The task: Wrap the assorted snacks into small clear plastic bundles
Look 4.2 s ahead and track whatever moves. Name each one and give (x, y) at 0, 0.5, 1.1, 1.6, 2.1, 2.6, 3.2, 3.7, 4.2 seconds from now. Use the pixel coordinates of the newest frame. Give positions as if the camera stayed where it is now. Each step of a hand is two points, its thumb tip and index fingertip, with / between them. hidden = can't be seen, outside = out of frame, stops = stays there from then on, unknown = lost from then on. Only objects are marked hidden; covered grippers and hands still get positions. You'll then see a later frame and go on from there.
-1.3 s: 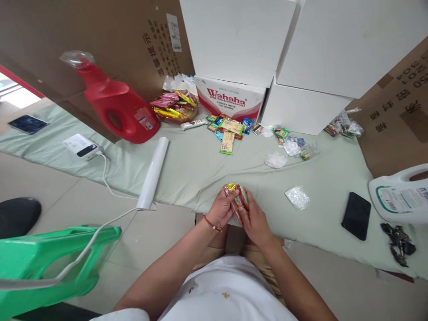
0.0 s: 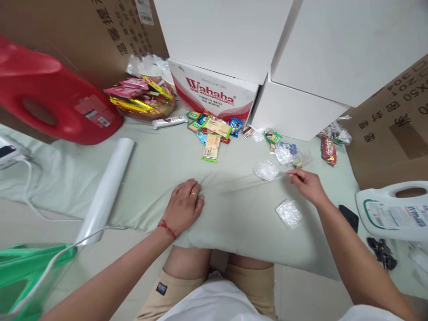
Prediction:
small crumpled clear plastic wrap: (265, 170) (255, 168) (248, 182) (241, 172) (239, 174) (249, 162) stops
small crumpled clear plastic wrap: (284, 154) (284, 154) (284, 154) (284, 154) (284, 154) (289, 153) (227, 172) (230, 174) (238, 176)
thin transparent plastic bag: (300, 159) (300, 159) (300, 159) (300, 159) (300, 159) (286, 162) (267, 166) (280, 168) (280, 168)
left hand: (201, 197)/(203, 186) (212, 181)/(211, 173) (240, 178)/(237, 176) (241, 180)/(243, 181) (235, 171)/(230, 169) (237, 177)/(241, 171) (234, 174)/(232, 164) (226, 164)/(231, 174) (236, 173)/(235, 174)
right hand: (293, 172)/(290, 171) (266, 171)/(264, 172) (258, 175)/(256, 179) (241, 184)/(248, 172) (257, 177)/(255, 175) (286, 148)/(289, 148) (270, 177)/(273, 173) (246, 177)/(246, 174) (242, 177)/(243, 176)

